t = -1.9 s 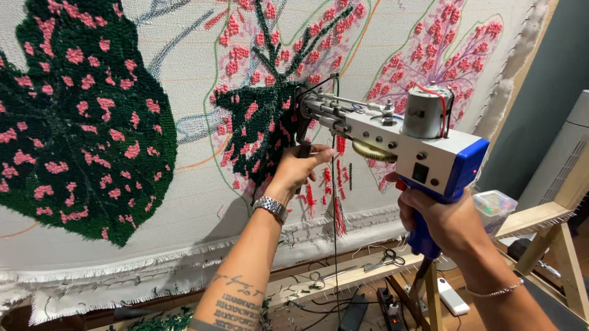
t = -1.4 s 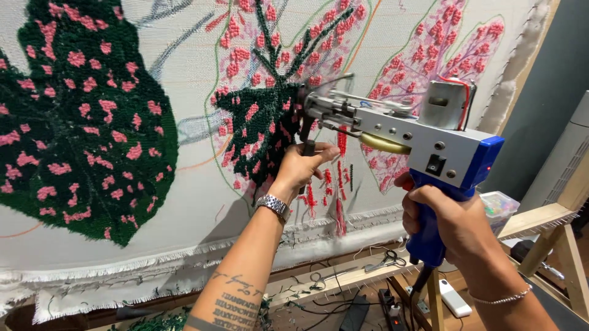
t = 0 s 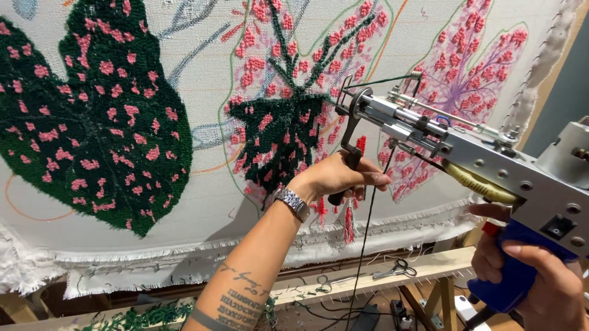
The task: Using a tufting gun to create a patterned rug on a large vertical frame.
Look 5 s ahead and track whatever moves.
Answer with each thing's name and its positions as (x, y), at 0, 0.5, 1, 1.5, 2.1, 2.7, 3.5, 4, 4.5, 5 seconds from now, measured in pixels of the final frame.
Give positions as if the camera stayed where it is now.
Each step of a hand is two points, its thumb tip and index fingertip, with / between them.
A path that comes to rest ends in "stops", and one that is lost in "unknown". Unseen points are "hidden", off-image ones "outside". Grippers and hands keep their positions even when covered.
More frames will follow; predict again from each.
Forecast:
silver and blue tufting gun: (502, 179) (473, 172) (461, 162) (412, 157) (421, 149) (426, 139) (485, 187) (498, 202) (518, 203) (527, 203)
left hand: (384, 179)/(385, 183) (368, 195)/(373, 197) (374, 188)/(371, 192) (359, 157)/(357, 155) (356, 154)/(355, 154) (360, 145)/(357, 143) (384, 176)/(399, 166) (397, 202)/(410, 200) (413, 208)/(422, 212) (407, 205)/(416, 212)
right hand: (513, 248)/(478, 223) (495, 237)/(465, 210) (482, 227)/(455, 207) (418, 208)/(420, 197) (424, 197)/(414, 188) (429, 188)/(417, 178) (501, 253)/(469, 220) (511, 263)/(482, 236) (536, 268)/(496, 241) (543, 272)/(497, 235)

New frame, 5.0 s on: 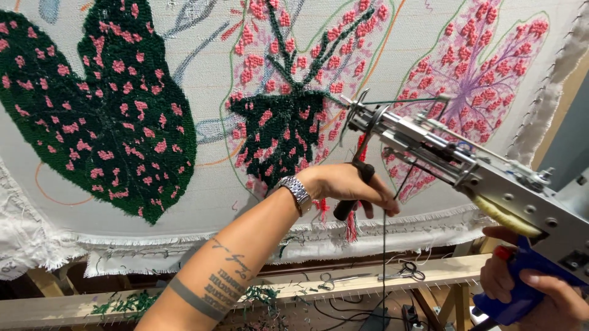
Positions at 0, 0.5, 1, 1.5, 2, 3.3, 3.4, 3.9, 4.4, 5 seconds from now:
silver and blue tufting gun: (515, 204) (511, 208) (512, 210) (525, 210) (522, 207) (493, 212) (498, 219) (473, 223) (458, 223) (459, 216)
left hand: (386, 201)/(397, 209) (387, 211)/(399, 220) (390, 218)/(390, 224) (319, 119)/(314, 106) (306, 99)/(304, 99) (389, 209)/(397, 200) (389, 208)/(397, 205) (374, 222)/(381, 220) (347, 220)/(357, 226) (342, 228)/(351, 227)
right hand: (530, 278)/(490, 237) (530, 282)/(489, 245) (533, 284)/(493, 251) (540, 283)/(502, 239) (542, 283)/(502, 247) (514, 276)/(484, 264) (515, 276)/(483, 262) (495, 280)/(472, 262) (488, 282)/(467, 269) (506, 290)/(460, 257)

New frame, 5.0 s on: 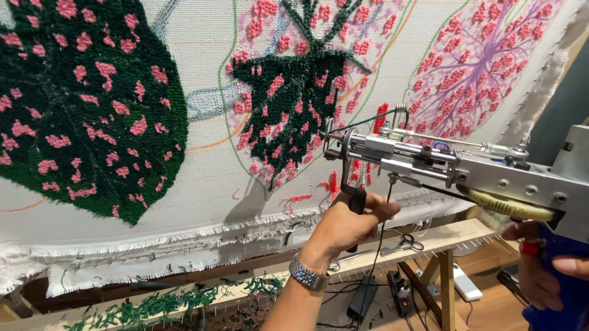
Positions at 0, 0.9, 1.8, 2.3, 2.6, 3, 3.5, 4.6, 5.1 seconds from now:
silver and blue tufting gun: (520, 188) (502, 167) (441, 156) (447, 153) (477, 156) (460, 148) (445, 155) (453, 142) (459, 135)
left hand: (386, 213)/(395, 210) (372, 186)/(362, 189) (329, 154)/(330, 156) (331, 154)/(331, 156) (342, 164)/(344, 167) (337, 156)/(332, 153) (329, 153)/(327, 157) (327, 137)/(317, 143) (331, 131)/(322, 137)
right hand: (557, 260)/(501, 231) (536, 238)/(494, 209) (454, 221)/(432, 206) (462, 224)/(440, 201) (502, 230)/(476, 207) (485, 217)/(460, 200) (460, 223)/(439, 200) (456, 207)/(441, 197) (468, 204)/(446, 188)

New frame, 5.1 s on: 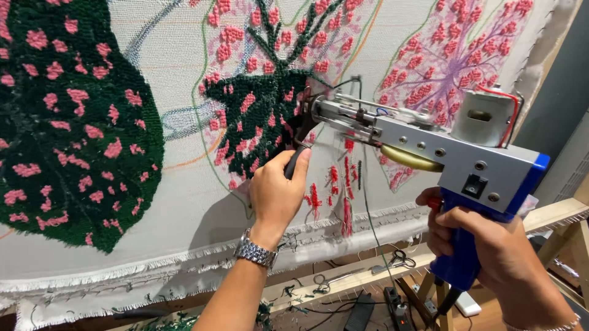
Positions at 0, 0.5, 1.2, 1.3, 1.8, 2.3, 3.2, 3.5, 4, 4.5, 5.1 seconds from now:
silver and blue tufting gun: (428, 152) (486, 175) (509, 183) (506, 179) (503, 180) (504, 175) (485, 161) (471, 159) (414, 149) (426, 144) (452, 153)
left hand: (308, 152)/(301, 158) (369, 181)/(382, 168) (388, 197)/(402, 191) (385, 200)/(399, 197) (382, 200)/(393, 198) (383, 190)/(394, 195) (381, 188)/(383, 199) (372, 180)/(374, 191) (348, 162)/(348, 168) (341, 161)/(350, 154) (360, 161)/(364, 152)
right hand: (442, 217)/(423, 203) (512, 253)/(477, 224) (546, 261)/(496, 227) (539, 257)/(493, 229) (543, 257)/(499, 232) (542, 252)/(493, 219) (533, 242)/(484, 213) (511, 237)/(470, 211) (437, 216)/(415, 192) (454, 210)/(429, 195) (483, 228)/(449, 194)

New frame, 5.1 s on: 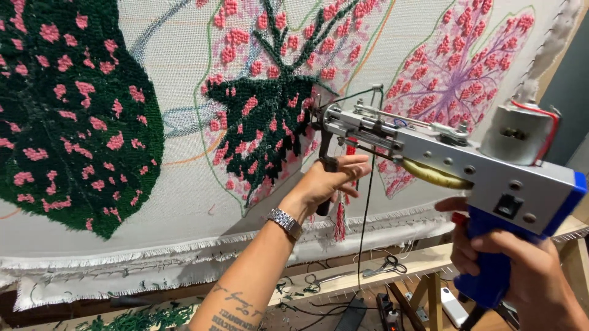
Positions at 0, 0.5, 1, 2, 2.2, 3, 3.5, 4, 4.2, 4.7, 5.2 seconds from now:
silver and blue tufting gun: (451, 165) (515, 201) (507, 196) (481, 178) (470, 173) (436, 167) (438, 155) (503, 204) (514, 206) (490, 204) (470, 194)
left hand: (360, 167)/(365, 159) (396, 199)/(406, 190) (390, 199)/(394, 185) (377, 205)/(369, 209) (376, 199)/(367, 204) (349, 175)/(357, 173) (363, 162)/(359, 161) (396, 190)/(403, 192) (402, 201)/(395, 207) (382, 205)/(387, 206) (374, 203)/(369, 207)
right hand: (476, 242)/(446, 206) (548, 289)/(503, 239) (531, 279)/(491, 243) (525, 259)/(476, 226) (511, 254)/(465, 218) (457, 238)/(427, 219) (464, 226)/(434, 204) (528, 284)/(486, 242) (538, 288)/(500, 251) (521, 287)/(475, 246) (503, 274)/(459, 242)

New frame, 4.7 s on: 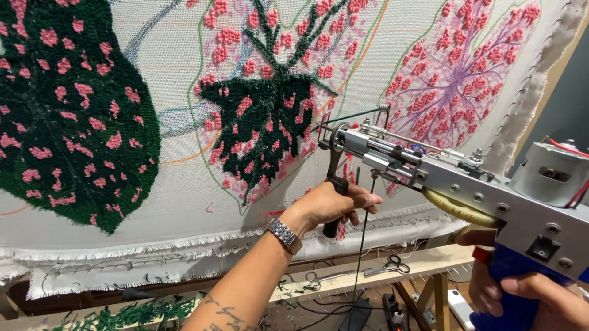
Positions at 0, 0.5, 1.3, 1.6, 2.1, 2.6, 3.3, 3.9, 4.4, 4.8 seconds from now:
silver and blue tufting gun: (483, 199) (463, 189) (414, 168) (420, 166) (437, 163) (494, 200) (521, 202) (527, 199) stops
left hand: (373, 200)/(380, 200) (365, 197)/(362, 201) (347, 166)/(346, 174) (341, 168)/(350, 164) (357, 162)/(357, 158) (389, 189)/(395, 186) (378, 174)/(376, 175) (304, 122)/(301, 118) (305, 125)/(301, 122) (298, 136)/(290, 127)
right hand: (512, 284)/(469, 242) (493, 270)/(453, 237) (431, 237)/(408, 216) (437, 235)/(413, 213) (453, 234)/(423, 207) (512, 280)/(483, 242) (535, 286)/(493, 240) (548, 298)/(495, 239) (546, 293)/(505, 246) (531, 287)/(501, 250)

